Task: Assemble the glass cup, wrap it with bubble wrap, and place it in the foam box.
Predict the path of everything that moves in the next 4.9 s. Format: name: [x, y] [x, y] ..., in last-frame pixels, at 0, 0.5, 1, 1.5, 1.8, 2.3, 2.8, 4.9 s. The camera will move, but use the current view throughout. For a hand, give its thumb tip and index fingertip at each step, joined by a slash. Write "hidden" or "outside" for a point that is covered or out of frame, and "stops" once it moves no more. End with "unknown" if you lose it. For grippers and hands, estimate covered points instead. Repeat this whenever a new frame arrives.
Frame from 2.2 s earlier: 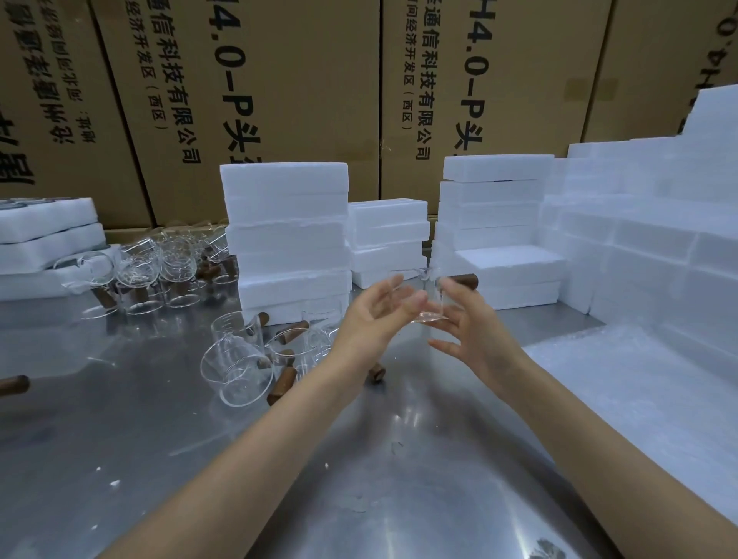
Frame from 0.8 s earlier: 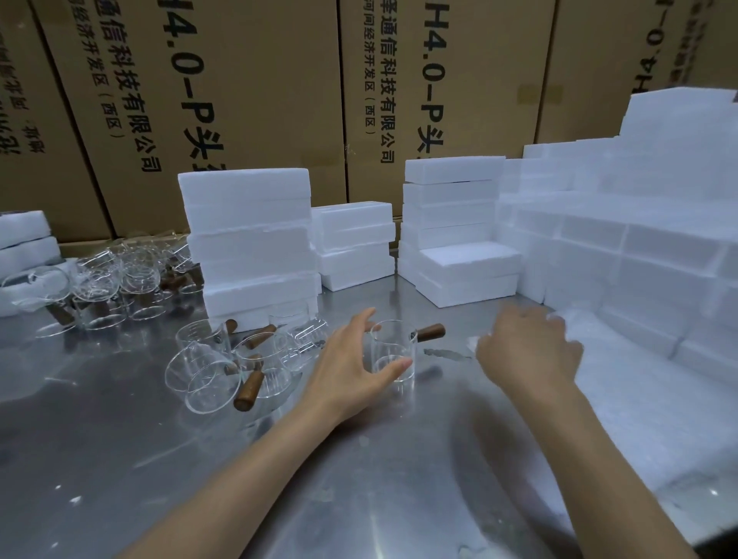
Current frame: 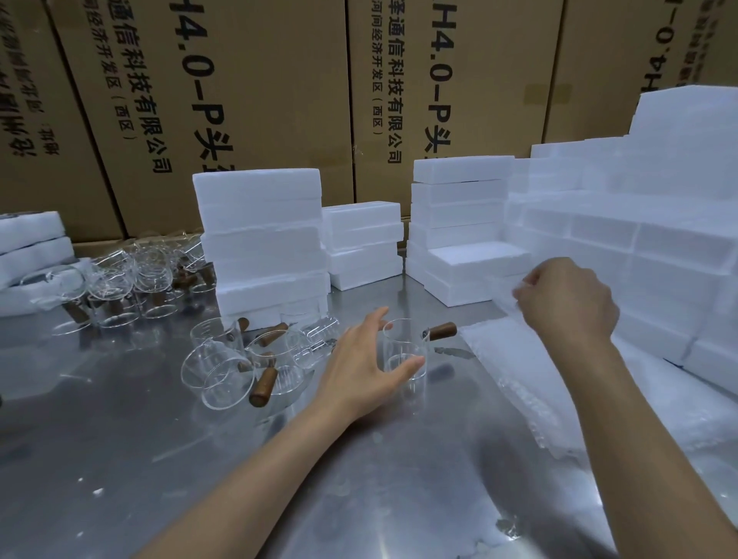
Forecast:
glass cup with wooden handle: [404, 349] [406, 351] [406, 351] [401, 347] [412, 344] [446, 297] [418, 308] hidden
bubble wrap bag: [548, 317] [452, 263] [389, 296] [348, 249] [347, 302] [384, 327] [400, 332] hidden
left hand: [422, 355]/[389, 300] [424, 333]/[392, 275] [353, 279]/[346, 282] [359, 275]/[364, 266] [360, 330]/[363, 312] [408, 315]/[400, 337] [390, 288]/[389, 303] [376, 281]/[360, 207]
right hand: [534, 288]/[534, 287] [489, 220]/[454, 224] [478, 254]/[433, 276] [431, 316]/[446, 346] [431, 303]/[439, 325] [465, 280]/[477, 293] [451, 267]/[457, 291] unknown

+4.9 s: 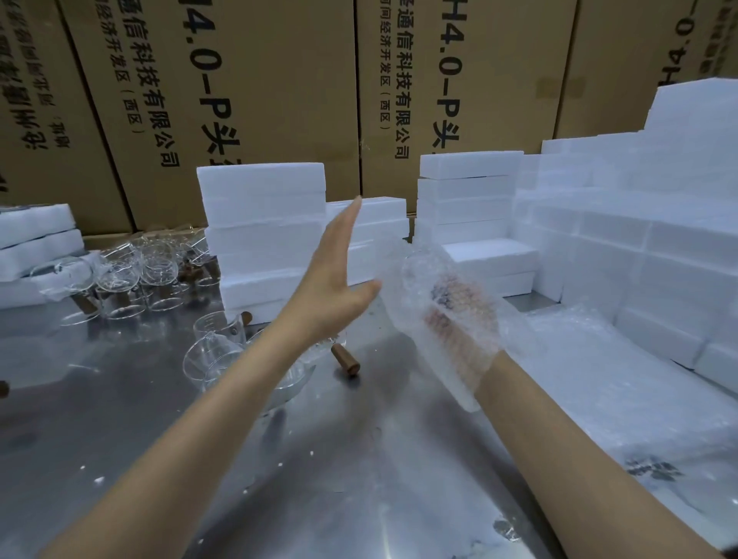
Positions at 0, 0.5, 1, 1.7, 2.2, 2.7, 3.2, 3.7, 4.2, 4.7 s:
glass cup with wooden handle: hidden [408, 292] [399, 294] [364, 281] [406, 349] [399, 351] [399, 354] [399, 356] [409, 351] [397, 357]
bubble wrap bag: hidden [443, 316] [435, 315] [393, 230] [413, 305] [401, 322] [399, 332] [403, 353] [421, 349] [400, 359]
left hand: [378, 277]/[363, 201] [405, 317]/[403, 244] [405, 323]/[396, 270] [384, 268]/[372, 290] [425, 352]/[418, 343] [429, 338]/[410, 310] [415, 334]/[412, 312] [383, 314]/[398, 315] [410, 342]/[400, 354] [403, 347]/[399, 352]

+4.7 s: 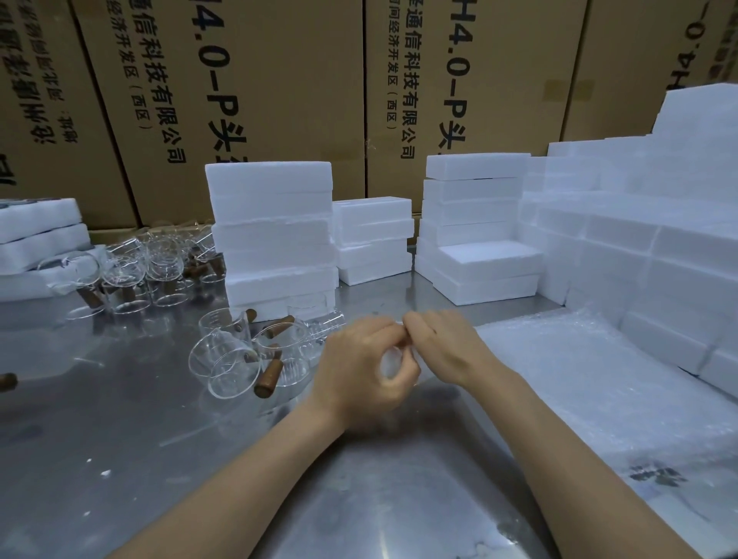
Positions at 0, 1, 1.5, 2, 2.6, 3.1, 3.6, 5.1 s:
glass cup with wooden handle: [401, 357] [408, 364] [408, 364] [408, 364] [408, 364] [408, 364] [408, 364] [415, 336]
bubble wrap bag: [404, 360] [418, 364] [418, 364] [418, 364] [418, 364] [418, 364] [418, 364] [420, 336]
white foam box lid: [372, 209] [372, 209] [372, 209] [372, 209] [371, 207] [383, 197] [415, 231] [402, 179]
white foam box base: [374, 231] [374, 231] [374, 231] [374, 231] [373, 228] [391, 220] [417, 263] [411, 316]
left hand: [408, 348]/[403, 352] [389, 255]/[399, 241] [373, 234]/[354, 224] [364, 237]/[337, 224] [369, 234]/[344, 224] [390, 237]/[363, 223] [397, 266]/[372, 253] [394, 208]/[398, 216]
right hand: [410, 316]/[422, 344] [458, 246]/[428, 252] [429, 222]/[423, 229] [420, 217]/[416, 220] [414, 220]/[406, 222] [438, 208]/[427, 209] [479, 258]/[463, 256] [444, 310]/[444, 326]

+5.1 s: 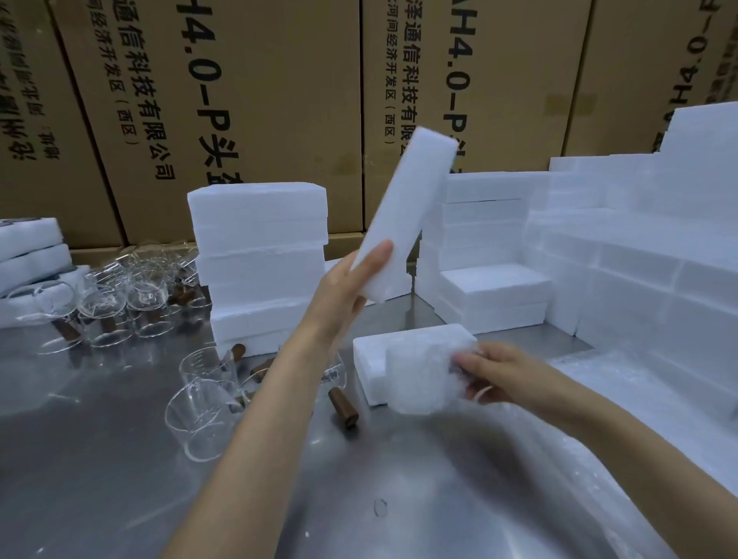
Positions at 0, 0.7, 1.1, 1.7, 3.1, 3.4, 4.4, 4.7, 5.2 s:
glass cup with wooden handle: [417, 376] [395, 340] [394, 337] hidden hidden hidden hidden hidden hidden
bubble wrap bag: [423, 376] [402, 340] [402, 337] hidden hidden hidden hidden hidden hidden
white foam box lid: [404, 213] [372, 203] [388, 214] [417, 314] [420, 331] [461, 279] [495, 242] stops
white foam box base: [413, 360] [413, 360] [413, 360] [413, 360] [422, 374] [465, 323] [499, 272] stops
left hand: [396, 249]/[399, 251] [352, 230]/[367, 232] [373, 245]/[383, 247] [414, 337]/[386, 288] [387, 317]/[373, 318] [451, 281]/[434, 272] [472, 270]/[458, 259] [476, 263]/[462, 257] [472, 282]/[464, 274]
right hand: [450, 354]/[451, 374] [414, 328]/[417, 343] [417, 334]/[421, 312] [471, 297]/[473, 287] [466, 314]/[486, 315] [509, 263]/[526, 264] [504, 222]/[511, 226] [486, 224]/[490, 227] [486, 228]/[492, 230]

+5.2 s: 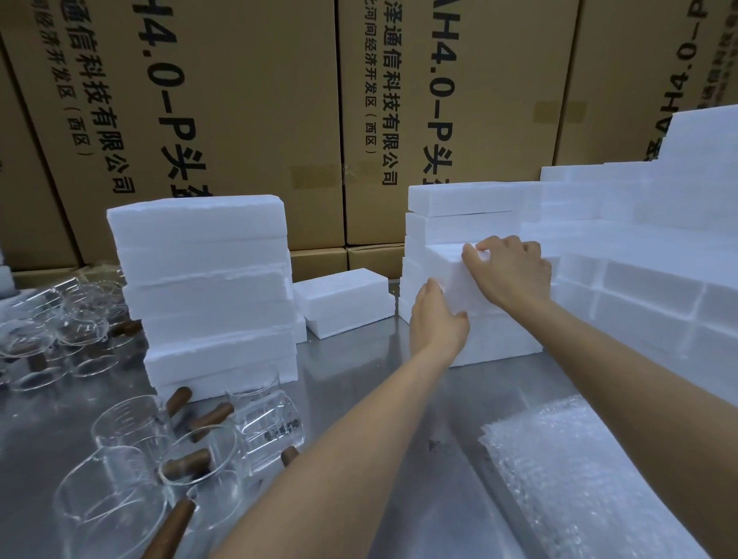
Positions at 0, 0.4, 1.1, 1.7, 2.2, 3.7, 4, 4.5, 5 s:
glass cup with wooden handle: [270, 423] [270, 423] [270, 423] [270, 423] [270, 423] [346, 371] [338, 381] [316, 401] [326, 391]
left hand: [459, 308]/[450, 298] [454, 362]/[451, 330] [475, 343]/[456, 305] [485, 343]/[453, 298] [379, 386]/[371, 328] [327, 408]/[287, 339] [337, 408]/[318, 350] [353, 397]/[300, 389] [292, 360]/[303, 385]
right hand: [473, 245]/[481, 247] [475, 242]/[497, 234] [555, 297]/[557, 289] [494, 273]/[488, 244] [477, 274]/[488, 238] [384, 384]/[362, 419] [372, 390]/[354, 427] [352, 411]/[344, 443] [365, 399]/[353, 434]

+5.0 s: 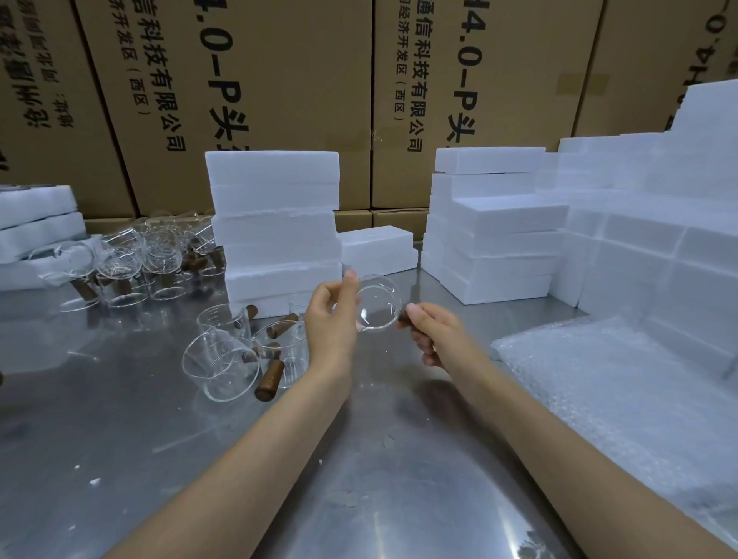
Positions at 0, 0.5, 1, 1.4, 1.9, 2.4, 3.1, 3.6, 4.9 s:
glass cup with wooden handle: [372, 302] [392, 293] [380, 303] [373, 307] [387, 303] [408, 302] [415, 298] [416, 297] [386, 294]
left hand: [352, 270]/[359, 291] [386, 291]/[374, 262] [408, 306]/[369, 284] [401, 290]/[365, 286] [412, 308]/[379, 271] [380, 275]/[401, 265] [440, 324]/[408, 264] [408, 269]/[410, 273] [393, 275]/[396, 275]
right hand: [405, 304]/[397, 327] [424, 298]/[410, 321] [409, 304]/[400, 325] [408, 302]/[400, 327] [431, 288]/[427, 328] [425, 316]/[428, 338] [436, 318]/[444, 337] [429, 314]/[431, 337] [422, 295]/[414, 315]

